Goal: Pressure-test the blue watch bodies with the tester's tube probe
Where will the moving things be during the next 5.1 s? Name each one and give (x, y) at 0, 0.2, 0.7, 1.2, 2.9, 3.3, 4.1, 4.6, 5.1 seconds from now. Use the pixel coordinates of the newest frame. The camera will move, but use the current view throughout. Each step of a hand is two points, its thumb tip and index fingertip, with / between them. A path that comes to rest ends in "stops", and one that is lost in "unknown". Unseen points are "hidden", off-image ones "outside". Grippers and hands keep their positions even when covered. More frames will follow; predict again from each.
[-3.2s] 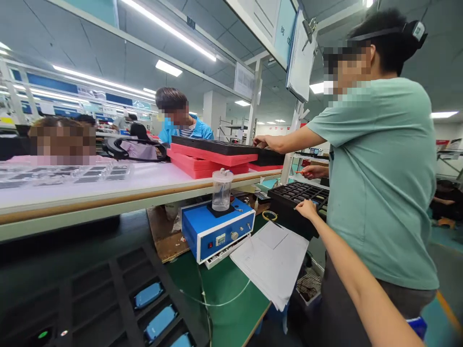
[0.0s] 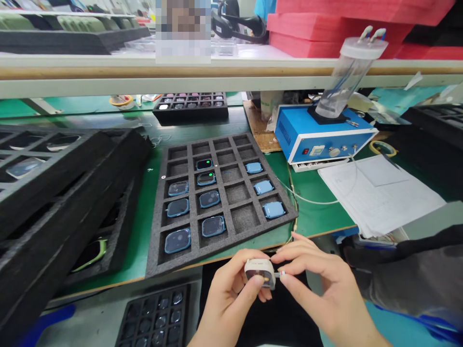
white smartwatch body: (260, 273) (259, 277) (261, 289) (261, 289) hidden hidden (240, 314) (247, 309) (245, 306)
small white SIM tray: (279, 275) (278, 275) (287, 313) (280, 302) hidden hidden hidden hidden hidden
left hand: (264, 273)/(271, 265) (264, 271)/(270, 263) (265, 274)/(280, 277) (266, 275)/(278, 274) unknown
right hand: (283, 274)/(282, 283) (286, 275)/(283, 282) (294, 327)/(289, 329) (297, 335)/(274, 323) unknown

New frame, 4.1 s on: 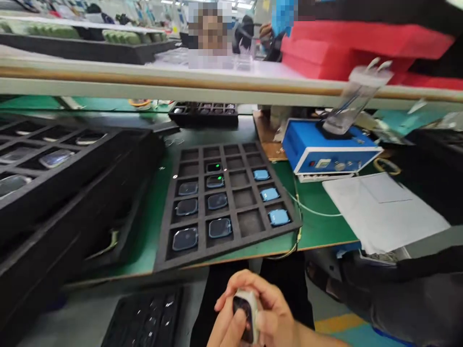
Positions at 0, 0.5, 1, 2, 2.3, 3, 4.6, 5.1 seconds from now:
white smartwatch body: (245, 315) (253, 310) (250, 308) (250, 301) (248, 298) (244, 293) hidden hidden
right hand: (247, 322)/(223, 298) (269, 325)/(254, 285) (269, 309)/(268, 316) (269, 303)/(263, 304) unknown

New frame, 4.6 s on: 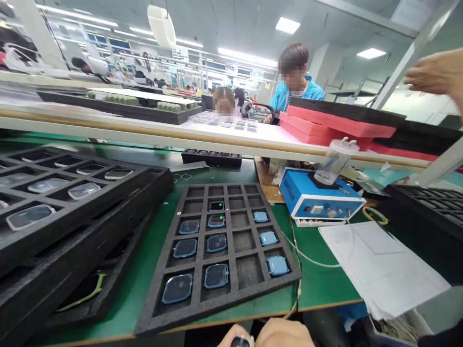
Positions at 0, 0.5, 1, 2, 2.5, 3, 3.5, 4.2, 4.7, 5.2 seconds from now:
white smartwatch body: hidden hidden outside (227, 330) (218, 254) (241, 212) (249, 216) (235, 210) (238, 213) (245, 216)
clear tube probe: (331, 266) (331, 266) (331, 266) (331, 266) (348, 237) (312, 223) (305, 220) (303, 217) (302, 218) (298, 214)

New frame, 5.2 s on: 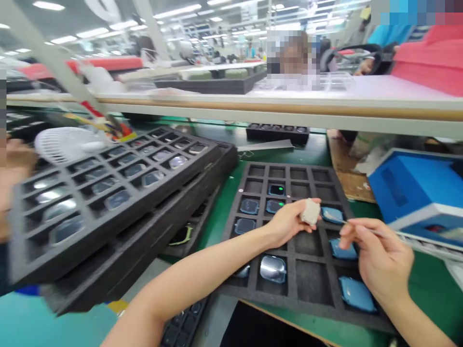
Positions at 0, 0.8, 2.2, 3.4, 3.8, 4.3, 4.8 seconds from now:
white smartwatch body: (310, 212) (323, 217) (323, 218) (328, 224) stops
clear tube probe: (427, 246) (419, 250) (413, 247) outside stops
left hand: (308, 202)/(322, 202) (323, 215)/(330, 203) (325, 215)/(331, 202) (331, 221)/(336, 210) (327, 220)/(333, 209) stops
right hand: (355, 226)/(350, 224) (364, 228)/(361, 228) (364, 227)/(357, 227) (348, 227)/(347, 227) stops

